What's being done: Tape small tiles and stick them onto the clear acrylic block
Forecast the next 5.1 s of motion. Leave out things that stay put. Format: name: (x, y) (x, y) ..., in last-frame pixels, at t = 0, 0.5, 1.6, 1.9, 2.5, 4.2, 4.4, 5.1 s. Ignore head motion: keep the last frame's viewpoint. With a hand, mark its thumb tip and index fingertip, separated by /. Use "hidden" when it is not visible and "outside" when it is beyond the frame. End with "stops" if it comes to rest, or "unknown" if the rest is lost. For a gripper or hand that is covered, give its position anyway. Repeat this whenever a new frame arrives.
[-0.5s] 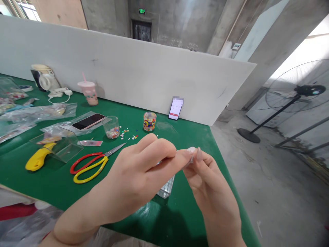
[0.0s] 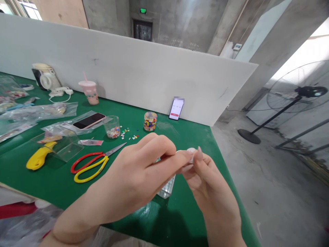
small mosaic tile: (193, 158) (193, 156) (194, 156) (198, 146) (171, 149) (167, 158) stops
left hand: (179, 163)/(189, 157) (180, 164)/(190, 154) (183, 163)/(188, 157) (187, 155)/(194, 149) (157, 126)/(159, 129) (151, 141)/(150, 138) stops
right hand: (194, 151)/(188, 166) (192, 148)/(183, 164) (191, 147)/(183, 164) (197, 140)/(184, 152) (174, 149)/(173, 152) (167, 159)/(168, 158) stops

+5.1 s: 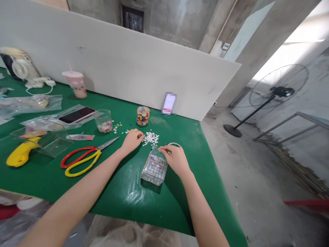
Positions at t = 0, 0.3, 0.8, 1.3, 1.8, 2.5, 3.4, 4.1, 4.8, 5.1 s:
clear acrylic block: (155, 167) (155, 167) (155, 167) (155, 169) (154, 172) (154, 174) (154, 171) stops
left hand: (145, 136)/(144, 133) (146, 137)/(145, 133) (145, 138)/(144, 133) (150, 140)/(149, 135) (160, 155)/(159, 151) (163, 153)/(160, 151) (166, 153)/(165, 152) (167, 152)/(166, 151) (130, 136)/(128, 131) (127, 134)/(124, 130)
right hand: (159, 149)/(159, 149) (159, 149)/(159, 148) (158, 144)/(158, 142) (163, 144)/(162, 141) (161, 144)/(161, 141) (160, 144)/(160, 140) (159, 145)/(159, 143) (168, 156)/(171, 153) (171, 161)/(173, 158) (171, 161)/(173, 157)

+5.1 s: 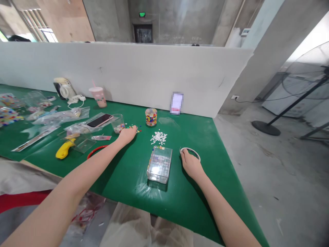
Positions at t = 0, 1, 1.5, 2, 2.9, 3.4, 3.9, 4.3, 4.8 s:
thin white tape roll: (190, 155) (190, 155) (190, 155) (190, 155) (190, 155) (190, 155) (186, 154) (178, 137) (160, 107)
small mosaic tile: hidden hidden hidden hidden hidden hidden hidden (142, 118) (146, 98)
left hand: (137, 134)/(135, 130) (132, 127)/(129, 124) (129, 134)/(127, 131) (134, 132)/(132, 129) (141, 129)/(139, 126) unknown

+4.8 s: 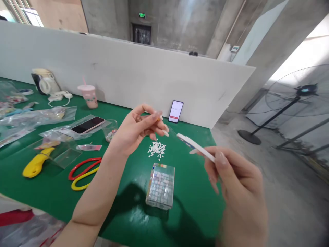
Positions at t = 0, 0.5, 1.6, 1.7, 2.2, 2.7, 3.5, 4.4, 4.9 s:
thin white tape roll: (198, 148) (197, 146) (194, 148) (193, 148) (193, 147) (195, 148) (220, 142) (187, 164) (187, 164)
small mosaic tile: (161, 117) (172, 137) (186, 155) (185, 154) (186, 152) (184, 155) (157, 115) (188, 148) (197, 155)
left hand: (163, 113)/(155, 117) (172, 136)/(176, 131) (185, 156)/(191, 147) (185, 155)/(189, 147) (184, 153)/(188, 150) (183, 154)/(194, 144) (152, 111)/(155, 101) (193, 145)/(179, 130) (201, 152)/(189, 134)
right hand: (213, 150)/(197, 153) (208, 154)/(195, 152) (203, 157)/(190, 155) (203, 155)/(190, 154) (202, 154)/(188, 154) (202, 155)/(188, 156) (220, 149)/(213, 159) (189, 153)/(173, 136) (193, 156)/(181, 149)

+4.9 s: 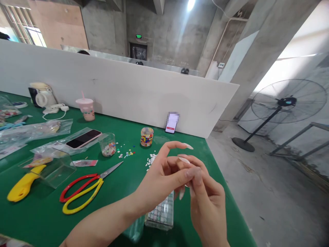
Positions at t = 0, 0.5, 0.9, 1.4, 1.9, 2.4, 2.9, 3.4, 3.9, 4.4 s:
small mosaic tile: (195, 171) (193, 162) (195, 173) (190, 172) (191, 174) (192, 175) (192, 175) (190, 175) (197, 171) (170, 180)
left hand: (199, 169)/(187, 150) (183, 170)/(176, 187) (189, 179)/(185, 185) (185, 176)/(180, 187) (185, 180)/(178, 191) (184, 177)/(179, 191) (182, 177)/(178, 190) (181, 177)/(175, 192) (166, 166)/(166, 178) (159, 158)/(156, 157)
right hand: (192, 172)/(181, 165) (206, 166)/(197, 161) (195, 169)/(185, 159) (193, 168)/(182, 161) (193, 171)/(185, 164) (194, 170)/(186, 162) (195, 171)/(185, 164) (192, 170)/(181, 163) (198, 166)/(188, 163) (173, 179)/(171, 178)

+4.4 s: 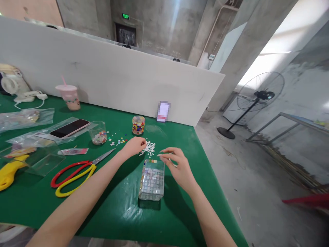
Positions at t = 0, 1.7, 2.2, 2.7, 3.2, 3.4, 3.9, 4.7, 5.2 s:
small mosaic tile: (159, 156) (153, 161) (153, 160) (153, 161) stops
right hand: (162, 157)/(160, 156) (155, 160)/(155, 159) (154, 160)/(154, 160) (155, 160)/(154, 161) (156, 157)/(155, 158) (157, 156)/(156, 156) (156, 155)/(155, 153) (171, 156)/(173, 156) (170, 167)/(174, 167)

